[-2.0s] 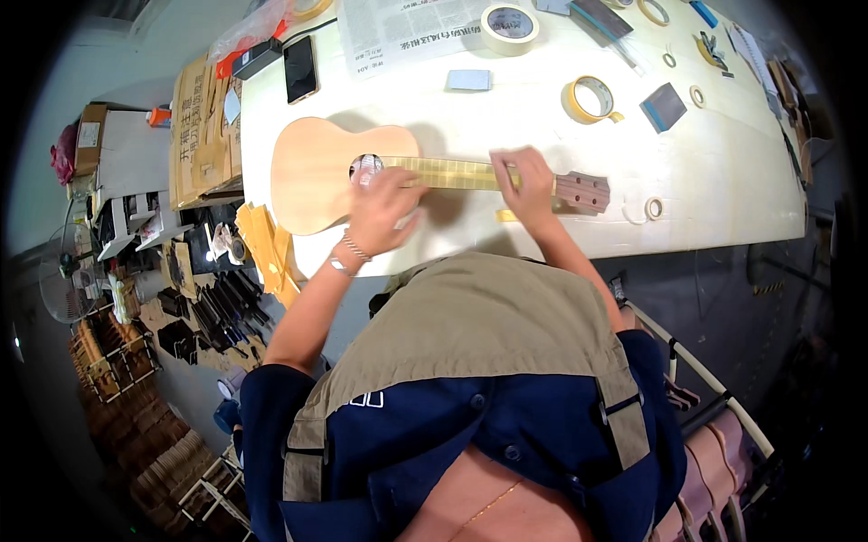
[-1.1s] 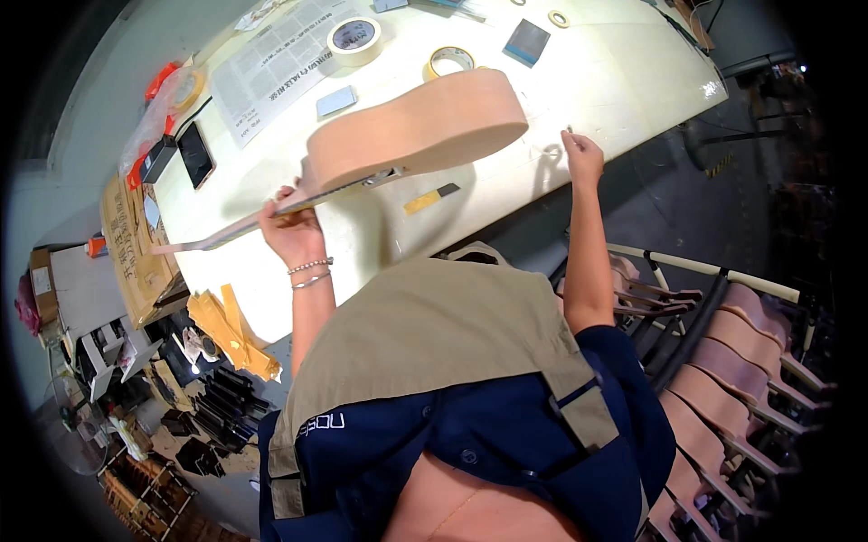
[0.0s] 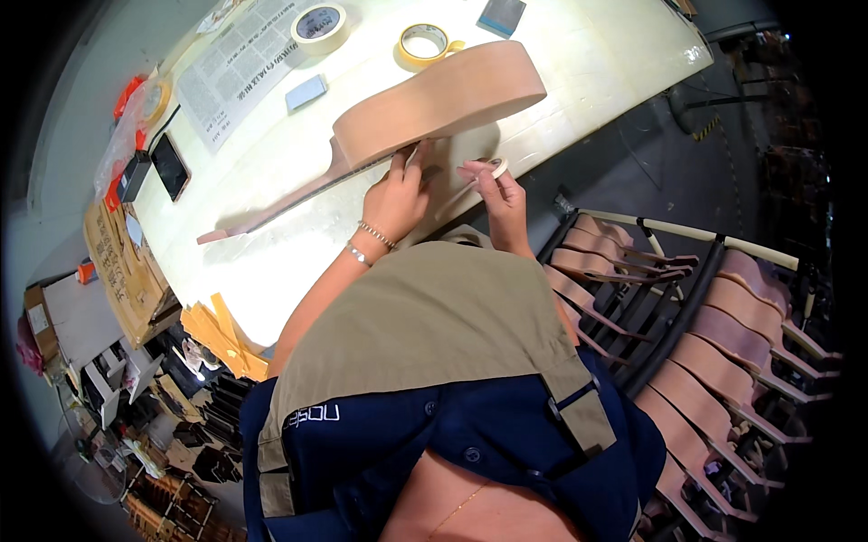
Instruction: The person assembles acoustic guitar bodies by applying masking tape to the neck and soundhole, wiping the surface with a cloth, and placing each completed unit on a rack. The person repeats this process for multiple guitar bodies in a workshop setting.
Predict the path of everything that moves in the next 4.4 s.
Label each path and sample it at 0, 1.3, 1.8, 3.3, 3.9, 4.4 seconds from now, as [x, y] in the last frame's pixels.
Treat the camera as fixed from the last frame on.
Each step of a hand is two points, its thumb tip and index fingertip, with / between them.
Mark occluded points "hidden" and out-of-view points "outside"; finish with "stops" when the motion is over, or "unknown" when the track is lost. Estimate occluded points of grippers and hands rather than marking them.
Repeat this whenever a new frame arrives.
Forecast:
small roll of narrow white tape: [491, 169] [548, 147] [584, 107] [562, 113] [556, 110] [541, 113]
left hand: [428, 184]/[423, 145] [305, 234]/[303, 233] [258, 234]/[261, 238] [280, 239]/[283, 212] [344, 198]/[355, 179] [377, 182]/[385, 172]
right hand: [479, 174]/[468, 163] [526, 154]/[567, 112] [555, 108]/[600, 86] [537, 118]/[580, 87] [525, 116]/[578, 85] [515, 117]/[561, 96]

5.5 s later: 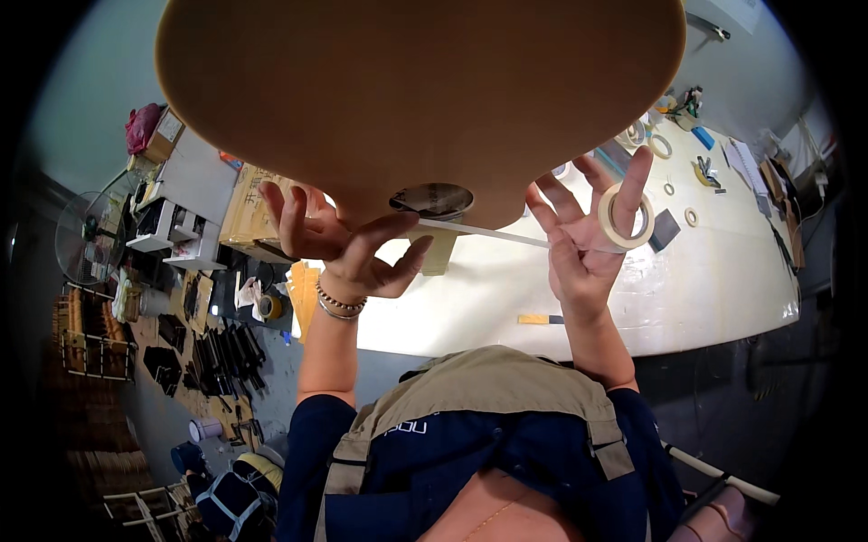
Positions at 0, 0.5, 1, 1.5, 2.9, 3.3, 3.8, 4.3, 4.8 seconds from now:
unfinished wooden guitar with paper-stuffed soundhole: [427, 156] [425, 162] [435, 161] [455, 165] [312, 179] [438, 269] stops
small roll of narrow white tape: [625, 215] [624, 213] [630, 210] [665, 197] [425, 233] [515, 282] [540, 295] [537, 295] [630, 308]
left hand: [415, 225]/[409, 216] [410, 225]/[419, 228] [417, 232]/[434, 234] [432, 236]/[451, 224] [349, 238]/[337, 220] [450, 326]/[434, 296] [448, 324]/[440, 297] [435, 301]/[438, 296] [430, 304]/[432, 297]
right hand: [557, 229]/[647, 153] [558, 225]/[644, 147] [566, 216]/[655, 146] [586, 200]/[670, 130] [385, 275]/[402, 200] [514, 308]/[501, 263] [515, 299]/[536, 272] [520, 298]/[537, 275] [614, 306]/[638, 289]

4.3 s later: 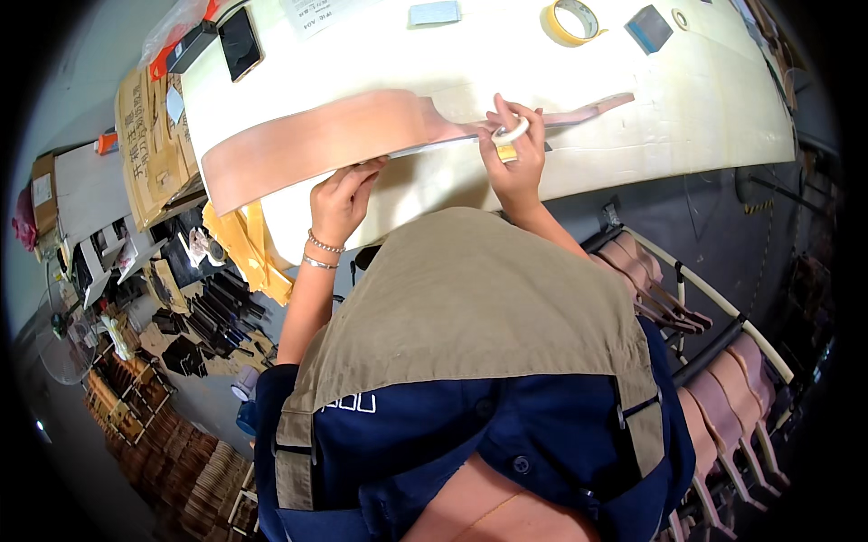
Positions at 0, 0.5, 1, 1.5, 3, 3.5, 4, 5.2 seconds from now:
unfinished wooden guitar with paper-stuffed soundhole: [366, 129] [372, 129] [382, 130] [371, 138] [364, 140] [348, 157] [354, 155] [578, 455]
small roll of narrow white tape: [510, 130] [633, 126] [631, 124] [629, 124] [653, 140] stops
left hand: [370, 173]/[372, 168] [366, 180]/[364, 171] [408, 178]/[423, 145] [445, 174]/[470, 136] [476, 147]/[471, 128] [529, 152]/[528, 126] [382, 170]/[371, 138] [448, 321]/[491, 289]
right hand: [483, 135]/[499, 99] [609, 121]/[635, 99] [605, 119]/[632, 99] [600, 119]/[629, 100] [583, 148]/[609, 98] [542, 138]/[549, 104] [542, 137]/[547, 104] [617, 526]/[626, 521]

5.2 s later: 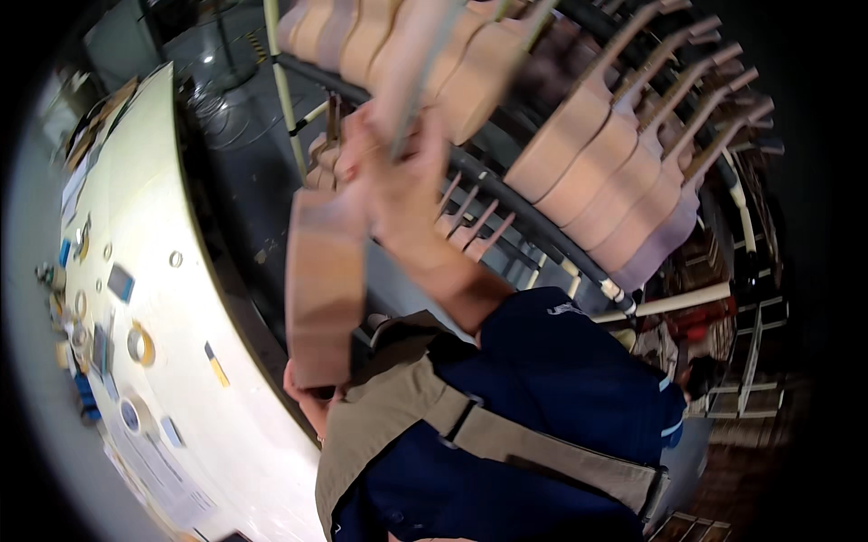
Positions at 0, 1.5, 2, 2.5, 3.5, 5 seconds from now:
unfinished wooden guitar with paper-stuffed soundhole: [332, 244] [521, 83] [521, 83] hidden hidden hidden
unfinished wooden guitar with open soundhole: hidden [582, 140] [481, 187] [222, 430] [235, 457] [230, 462]
long strip of old yellow tape: hidden hidden [577, 56] [205, 324] [213, 384] [402, 516]
short strip of old yellow tape: hidden hidden [496, 171] [222, 413] [231, 439] [231, 439]
left hand: [340, 381]/[286, 362] [352, 325]/[323, 297] [325, 341]/[305, 322] [261, 491]/[263, 491] [241, 427]/[222, 435] [401, 517]/[413, 522]
right hand: [353, 121]/[389, 85] [624, 38]/[652, 47] outside [170, 317]/[178, 330] [185, 341]/[197, 337] [180, 332]/[193, 329]

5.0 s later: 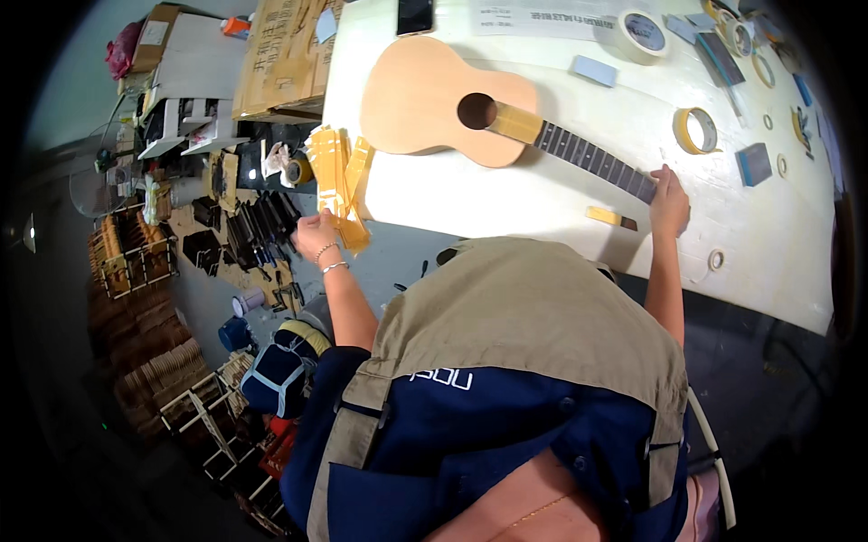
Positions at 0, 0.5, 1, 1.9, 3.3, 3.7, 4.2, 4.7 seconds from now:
roll of yellow masking tape: [696, 130] [696, 130] [696, 130] [693, 122] [707, 221] [698, 220] stops
blade with yellow taped handle: [612, 218] [612, 218] [612, 218] [612, 218] [612, 218] [612, 218] [619, 205] [626, 192]
short strip of old yellow tape: [515, 123] [513, 129] [389, 50] hidden hidden hidden hidden hidden
left hand: [329, 213]/[318, 220] [514, 122]/[538, 114] [366, 53]/[367, 51] [430, 128]/[420, 117] [476, 107]/[447, 70] [521, 159]/[520, 110] [592, 222]/[599, 210] [633, 196]/[632, 162]
right hand: [665, 167]/[655, 175] [660, 166]/[649, 176] [661, 169]/[653, 177] [687, 121]/[686, 117] [682, 204]/[725, 203] [671, 201]/[716, 199] [670, 193]/[700, 187] [667, 194]/[691, 182]

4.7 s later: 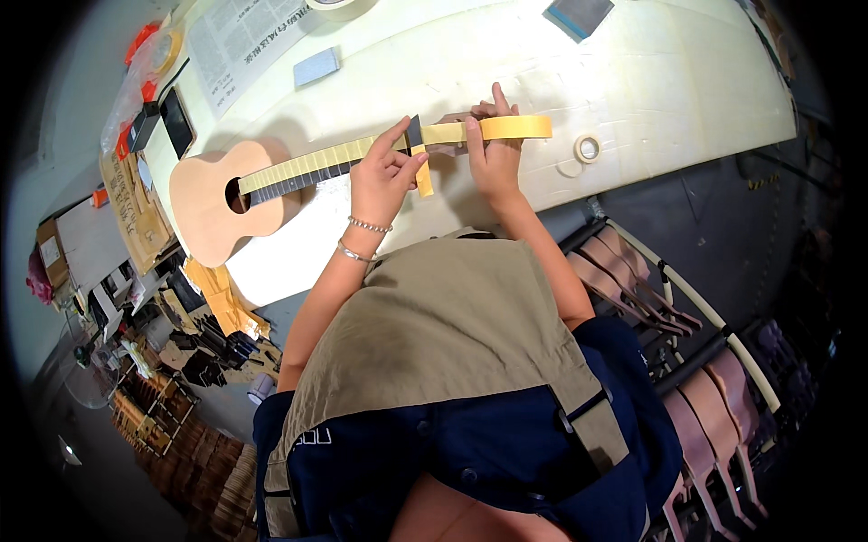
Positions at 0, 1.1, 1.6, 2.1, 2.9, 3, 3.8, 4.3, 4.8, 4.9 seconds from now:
roll of yellow masking tape: [517, 127] [541, 126] [539, 128] [536, 128] [526, 132] [525, 131] [453, 38] [524, 90] [516, 86] [495, 107]
blade with yellow taped handle: [419, 156] [414, 196] [414, 196] [414, 196] [417, 163] [419, 155] [405, 163] [422, 133] stops
left hand: [425, 157]/[406, 122] [251, 189]/[245, 190] [263, 186]/[249, 183] [305, 205]/[262, 178] [423, 171]/[409, 154] [426, 157]/[405, 124] [410, 164]/[379, 125] [426, 131]/[406, 101] stops
right hand: [470, 123]/[495, 87] [521, 125]/[541, 90] [500, 122]/[564, 81] [493, 123]/[561, 88] [480, 124]/[529, 88] [479, 125]/[524, 87] [438, 64]/[439, 42] [482, 98]/[500, 75] [475, 97]/[491, 75] [451, 132]/[462, 103]

